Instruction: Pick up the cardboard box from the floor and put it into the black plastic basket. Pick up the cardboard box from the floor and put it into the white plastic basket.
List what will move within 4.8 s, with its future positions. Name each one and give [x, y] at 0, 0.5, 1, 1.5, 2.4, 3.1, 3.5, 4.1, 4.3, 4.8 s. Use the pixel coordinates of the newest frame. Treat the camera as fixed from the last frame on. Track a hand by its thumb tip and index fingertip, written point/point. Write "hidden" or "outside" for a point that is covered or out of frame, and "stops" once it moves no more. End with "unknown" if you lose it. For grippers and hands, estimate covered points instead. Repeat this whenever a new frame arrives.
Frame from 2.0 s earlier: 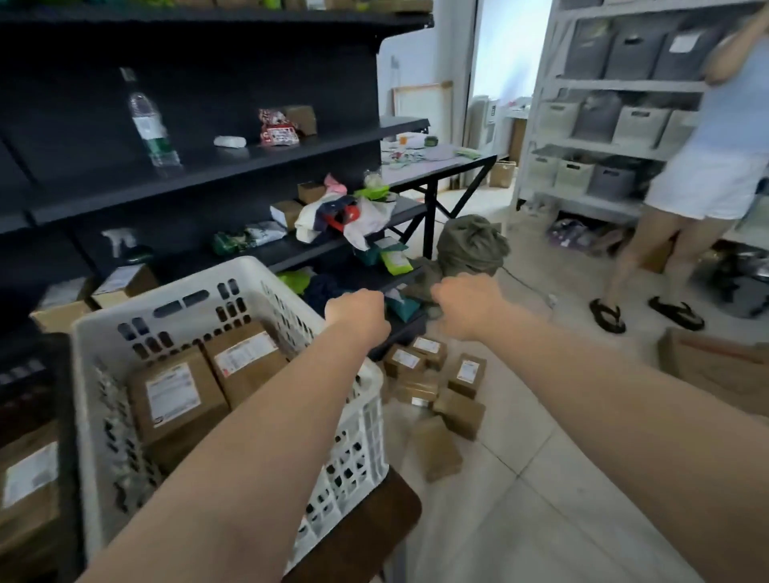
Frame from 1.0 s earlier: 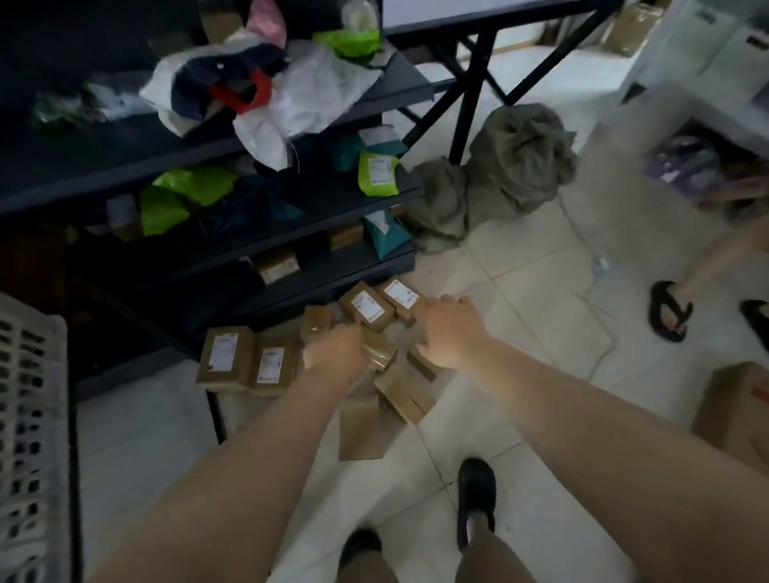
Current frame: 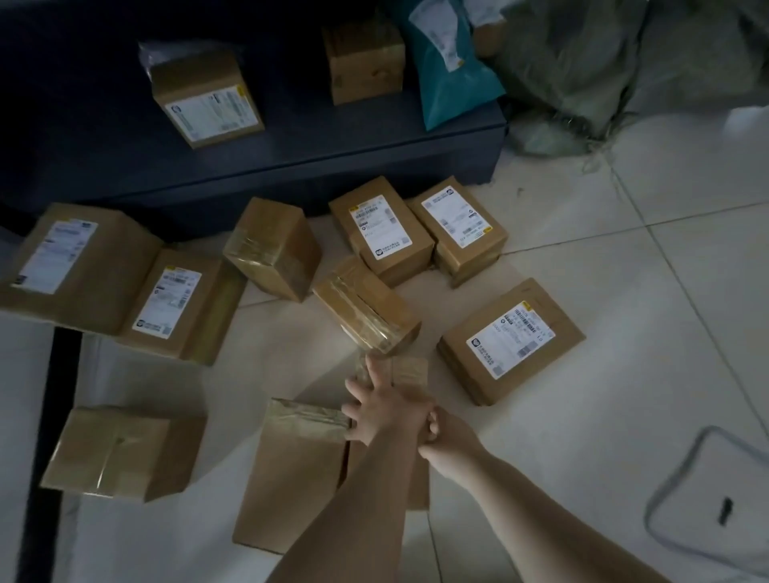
cardboard box with white label: [394, 421] [229, 338] hidden hidden hidden hidden hidden hidden hidden hidden
left hand: [430, 399]/[366, 355] outside/[6, 148] unknown
right hand: [422, 440]/[415, 422] [250, 306]/[253, 242] unknown

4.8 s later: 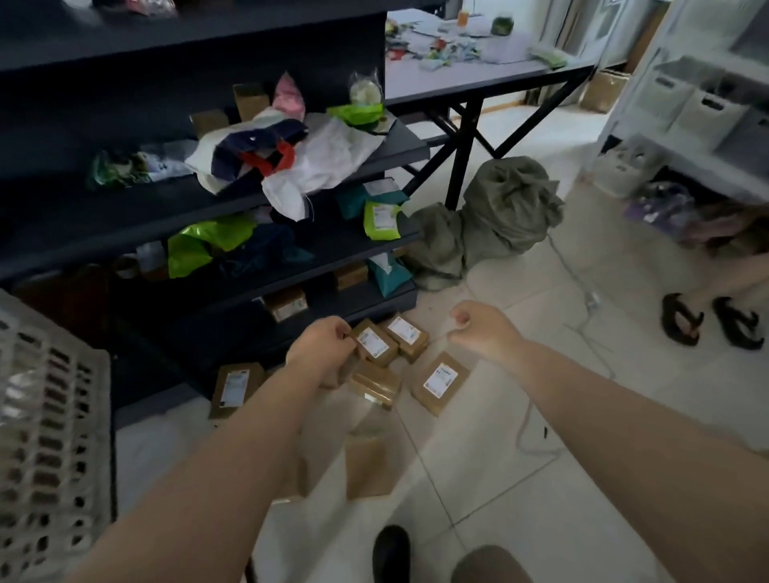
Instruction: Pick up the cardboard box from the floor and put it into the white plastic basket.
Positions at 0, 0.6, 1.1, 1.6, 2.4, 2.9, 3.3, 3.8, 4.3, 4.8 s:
cardboard box with white and yellow label: [374, 344] [374, 344] [374, 344] [368, 344] [397, 326] [398, 331] [392, 320] [347, 241] outside hidden
small cardboard box with white and yellow label: [405, 334] [405, 334] [405, 334] [405, 334] [405, 334] [410, 358] [407, 352] [384, 297] [173, 369] outside
left hand: [350, 337]/[350, 326] [368, 278]/[369, 276] [381, 345]/[377, 343] [378, 356]/[358, 359] [391, 332]/[385, 332] [390, 353]/[390, 353] [383, 338]/[393, 337] [346, 242]/[357, 252] outside unknown
right hand: [449, 332]/[450, 310] [431, 258]/[422, 252] [410, 327]/[408, 318] [382, 349]/[381, 338] [408, 318]/[408, 314] [415, 324]/[408, 329] [409, 313]/[403, 318] [374, 203]/[364, 232] [84, 87]/[62, 185] unknown

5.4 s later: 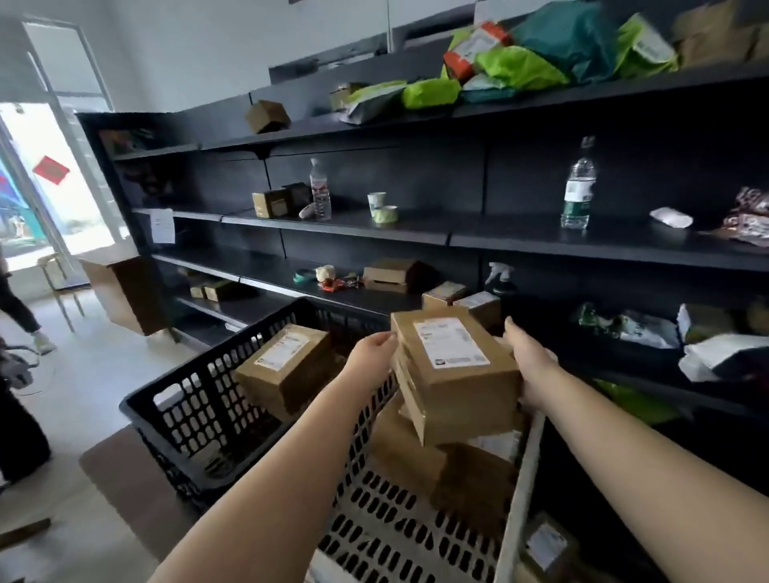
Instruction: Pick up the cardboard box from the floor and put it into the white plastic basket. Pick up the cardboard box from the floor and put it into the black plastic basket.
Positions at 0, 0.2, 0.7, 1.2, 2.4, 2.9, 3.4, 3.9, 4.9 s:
cardboard box with white and yellow label: [454, 370] [455, 410] [364, 497] stops
small cardboard box with white and yellow label: [415, 427] [406, 457] [406, 457] [406, 457] hidden hidden hidden hidden hidden
left hand: [398, 337]/[398, 336] [410, 358]/[410, 356] [603, 529]/[608, 521] outside outside outside outside outside outside
right hand: [499, 316]/[480, 345] [503, 357]/[510, 368] [657, 570]/[667, 543] outside outside outside outside outside outside

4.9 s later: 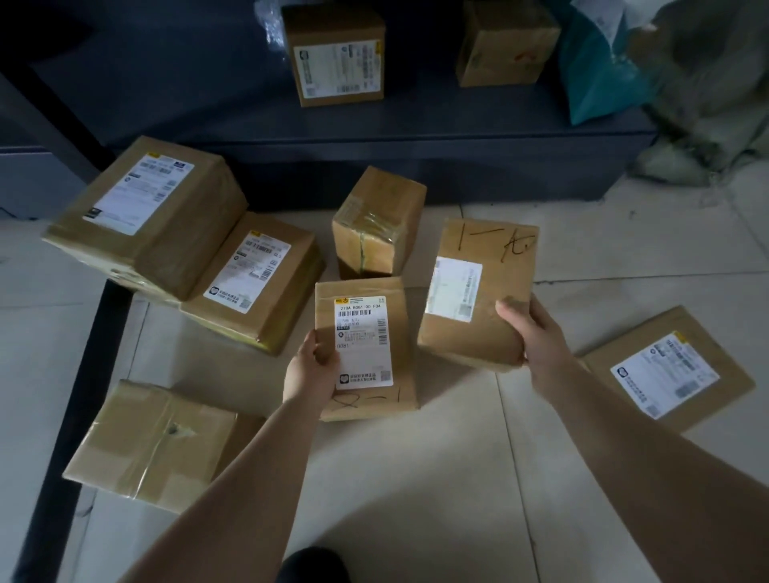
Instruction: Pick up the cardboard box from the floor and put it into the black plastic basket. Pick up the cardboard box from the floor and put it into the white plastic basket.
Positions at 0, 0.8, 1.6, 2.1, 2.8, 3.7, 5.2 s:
taped cardboard box with shipping label: [364, 349] [377, 438] hidden hidden hidden hidden hidden
cardboard box with handwriting and small label: [478, 292] [370, 334] hidden hidden hidden hidden hidden
left hand: [332, 350]/[328, 330] [280, 317]/[313, 341] unknown
right hand: [492, 305]/[499, 286] [407, 308]/[385, 342] unknown

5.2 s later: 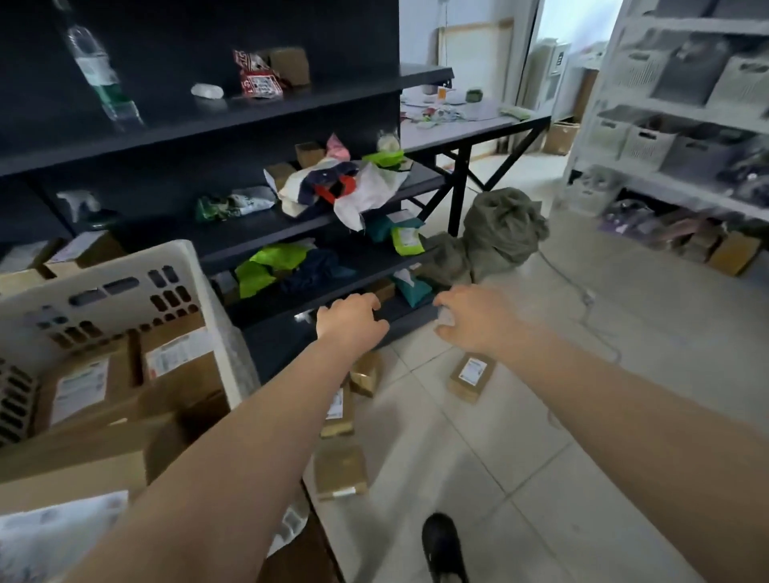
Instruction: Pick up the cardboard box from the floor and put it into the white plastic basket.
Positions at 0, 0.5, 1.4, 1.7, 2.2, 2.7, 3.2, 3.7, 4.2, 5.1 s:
cardboard box with yellowish tape: [365, 373] [365, 373] [363, 371] [375, 378] [378, 382] [382, 381] [382, 381] [382, 381] [379, 369] [369, 334]
labelled cardboard box with yellow-taped sides: [336, 409] [336, 409] [336, 409] [336, 409] [336, 409] [336, 405] [347, 402] [348, 378] [384, 372] [346, 285]
left hand: [379, 318]/[377, 302] [378, 284]/[372, 281] [359, 367]/[356, 373] [378, 384]/[368, 379] [368, 400]/[357, 395] [351, 416]/[338, 408] [353, 409]/[343, 411] [360, 392]/[347, 388] [370, 385]/[366, 385] [330, 290]/[341, 303]
right hand: [432, 322]/[431, 297] [417, 267]/[415, 258] [363, 363]/[362, 346] [386, 376]/[382, 360] [377, 389]/[375, 373] [357, 408]/[347, 400] [362, 403]/[357, 385] [363, 383]/[362, 364] [395, 351]/[392, 358] [360, 265]/[359, 279]

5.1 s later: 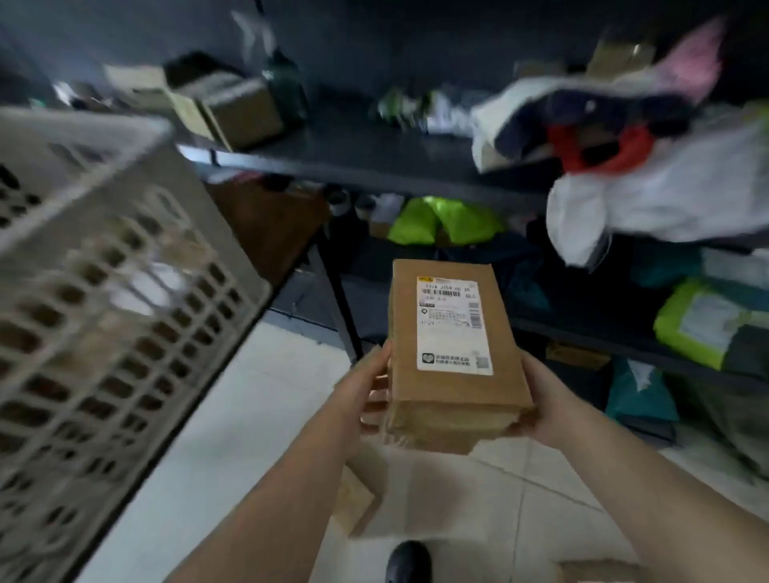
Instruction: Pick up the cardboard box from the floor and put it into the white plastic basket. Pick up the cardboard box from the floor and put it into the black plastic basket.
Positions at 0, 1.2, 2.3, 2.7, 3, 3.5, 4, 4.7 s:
cardboard box with yellowish tape: [439, 439] hidden outside outside outside hidden hidden hidden
labelled cardboard box with yellow-taped sides: [454, 343] hidden outside outside stops

